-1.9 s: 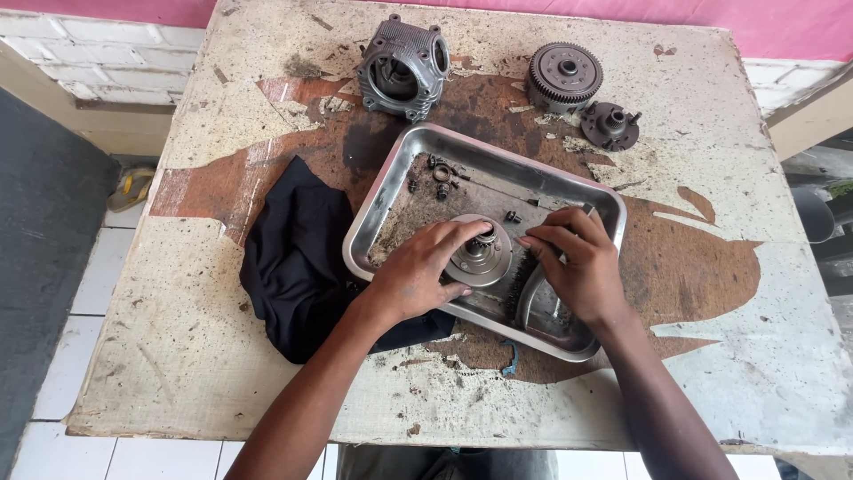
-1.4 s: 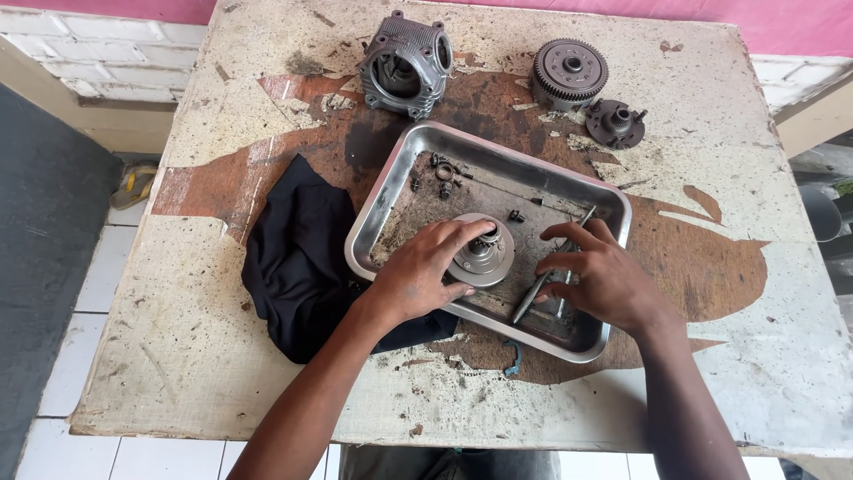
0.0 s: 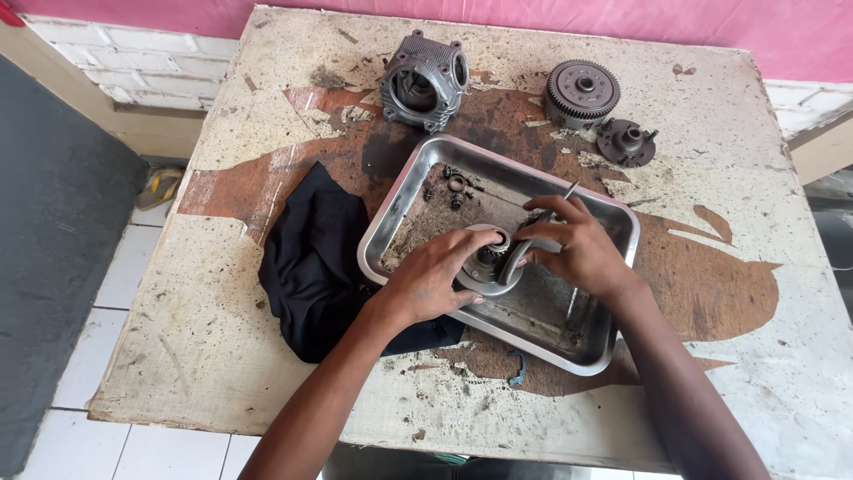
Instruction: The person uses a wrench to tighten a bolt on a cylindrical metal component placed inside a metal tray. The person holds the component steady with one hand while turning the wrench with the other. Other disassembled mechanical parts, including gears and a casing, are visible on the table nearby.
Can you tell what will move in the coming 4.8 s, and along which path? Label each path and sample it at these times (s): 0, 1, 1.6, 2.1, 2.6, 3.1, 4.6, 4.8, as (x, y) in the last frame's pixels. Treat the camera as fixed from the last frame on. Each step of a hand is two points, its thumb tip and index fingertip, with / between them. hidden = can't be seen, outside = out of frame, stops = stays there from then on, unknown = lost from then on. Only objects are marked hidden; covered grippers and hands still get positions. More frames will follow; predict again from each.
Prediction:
long grey metal hand tool (wrench): (533, 235) (580, 221) (532, 245) (518, 256) (521, 255) (521, 252) (523, 249) (538, 242)
left hand: (472, 295)/(498, 230) (477, 291)/(496, 232) (472, 304)/(495, 242) (476, 300)/(499, 239) (480, 308)/(499, 239) (488, 326)/(500, 238) (484, 244)/(506, 224) (484, 243)/(506, 225)
right hand: (521, 260)/(516, 236) (549, 244)/(563, 217) (506, 275)/(512, 249) (494, 283)/(499, 258) (498, 281)/(502, 257) (497, 283)/(503, 258) (499, 274)/(509, 249) (509, 264)/(522, 239)

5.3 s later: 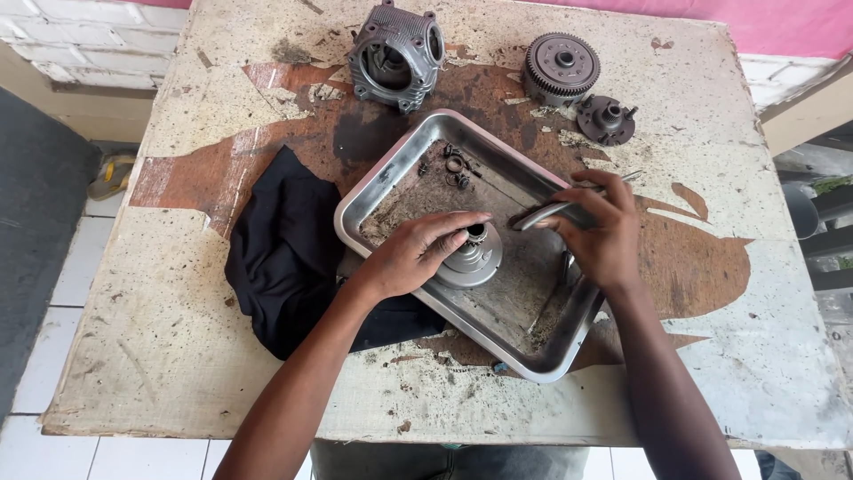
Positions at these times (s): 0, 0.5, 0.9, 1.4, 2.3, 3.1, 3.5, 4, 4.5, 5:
long grey metal hand tool (wrench): (569, 201) (501, 242) (546, 216) (537, 223) (509, 242) (510, 243) (561, 206) (523, 229) (529, 224) (531, 221)
left hand: (460, 235)/(485, 214) (463, 235)/(486, 209) (458, 232)/(485, 211) (460, 231)/(486, 209) (463, 229)/(485, 206) (460, 231)/(485, 211) (459, 233)/(484, 209) (427, 230)/(451, 197) (420, 253)/(450, 216) (424, 248)/(450, 221)
right hand: (538, 219)/(553, 197) (483, 263)/(489, 240) (524, 234)/(534, 208) (514, 239)/(526, 214) (489, 261)/(493, 239) (489, 266)/(495, 240) (537, 222)/(550, 202) (504, 248)/(510, 227) (507, 242)/(517, 217) (504, 245)/(518, 218)

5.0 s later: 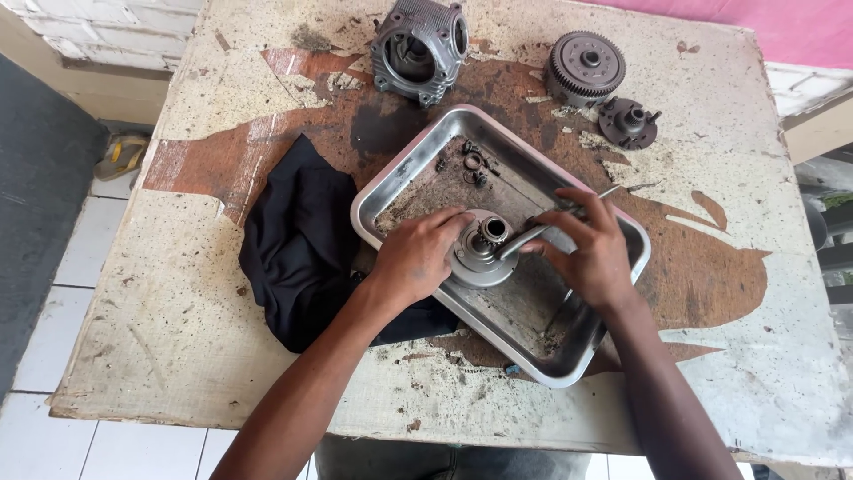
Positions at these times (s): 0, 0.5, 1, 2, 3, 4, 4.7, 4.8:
long grey metal hand tool (wrench): (550, 224) (545, 227) (546, 225) (545, 225) (541, 226) (542, 227) (580, 212) (577, 213)
black cloth: (308, 251) (308, 251) (317, 253) (344, 245) (338, 246) (297, 241) (292, 247) (292, 247)
left hand: (439, 246)/(468, 220) (431, 235)/(419, 216) (362, 303)/(360, 307) (512, 312)/(483, 265) (491, 314)/(466, 271) (302, 307)/(301, 299) (488, 239)/(492, 211) (492, 245)/(489, 212)
right hand: (522, 247)/(537, 220) (516, 243)/(529, 222) (526, 246)/(533, 222) (519, 242)/(531, 223) (518, 244)/(530, 223) (519, 250)/(530, 225) (543, 228)/(568, 205) (542, 226)/(565, 204)

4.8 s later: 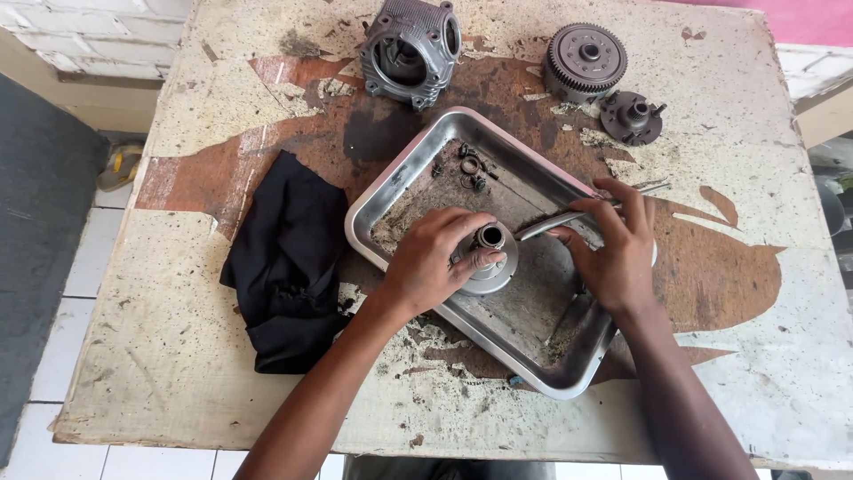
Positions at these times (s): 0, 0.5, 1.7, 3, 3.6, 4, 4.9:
long grey metal hand tool (wrench): (585, 212) (537, 238) (549, 225) (544, 228) (555, 219) (553, 217) (547, 226)
left hand: (497, 250)/(493, 215) (496, 249)/(492, 220) (481, 227)/(493, 211) (494, 250)/(491, 201) stops
right hand: (549, 227)/(572, 202) (506, 263)/(523, 235) (519, 246)/(533, 221) (521, 249)/(533, 224) (524, 238)/(543, 213) (532, 237)/(543, 213) (524, 247)/(535, 223)

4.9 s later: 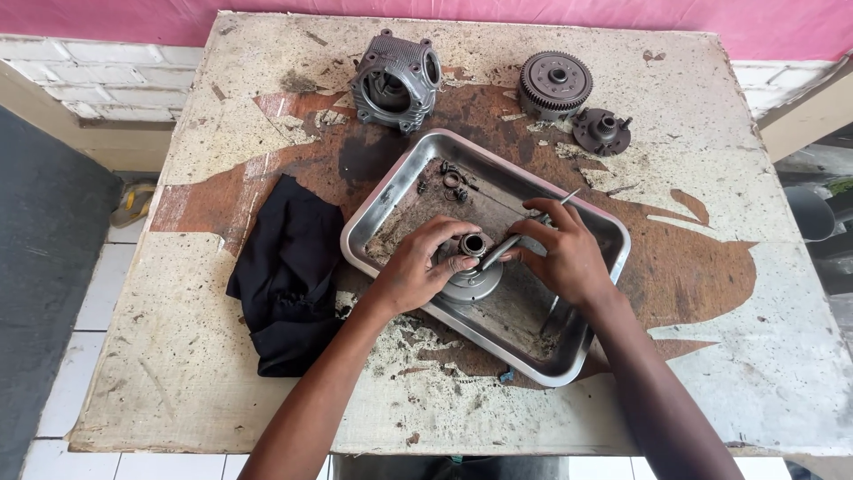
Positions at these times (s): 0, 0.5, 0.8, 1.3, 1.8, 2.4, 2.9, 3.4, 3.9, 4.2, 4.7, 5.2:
long grey metal hand tool (wrench): (524, 233) (525, 229) (511, 241) (532, 228) (532, 234) (504, 259) (503, 259) (500, 261) (503, 255) (503, 256) (497, 264) (495, 261)
right hand: (504, 254)/(512, 231) (504, 252)/(512, 229) (496, 266)/(501, 241) (514, 249)/(521, 225) (508, 257)/(518, 232) (484, 284)/(486, 263) (484, 286)/(482, 264) (478, 292)/(486, 261) (482, 281)/(488, 253) (474, 283)/(485, 256) (475, 292)/(485, 263) (470, 291)/(481, 262)

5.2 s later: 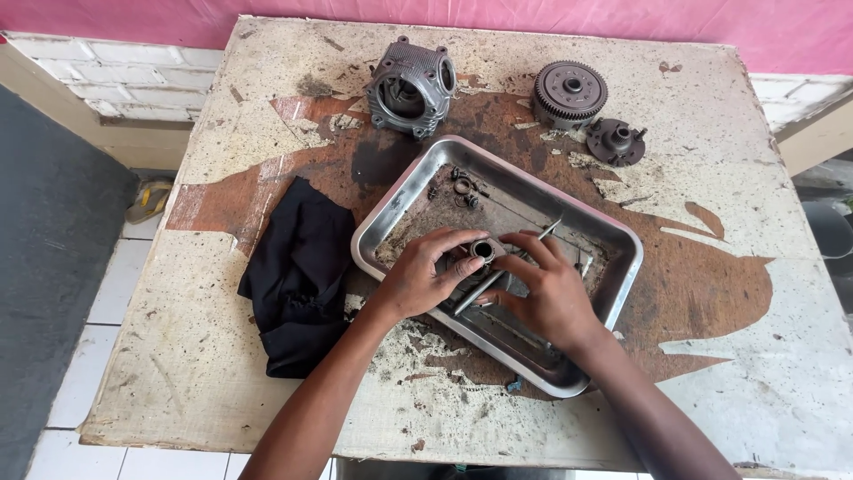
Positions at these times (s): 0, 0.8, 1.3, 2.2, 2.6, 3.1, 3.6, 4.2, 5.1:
long grey metal hand tool (wrench): (504, 269) (517, 260) (508, 267) (521, 262) (537, 249) (573, 232) (516, 265) (533, 246) (512, 267)
right hand: (479, 299)/(490, 269) (490, 286)/(503, 260) (485, 294)/(493, 268) (496, 287)/(508, 262) (510, 271)/(524, 247) (541, 253)/(561, 227) (494, 293)/(502, 263) (508, 271)/(520, 244) (484, 292)/(497, 264)

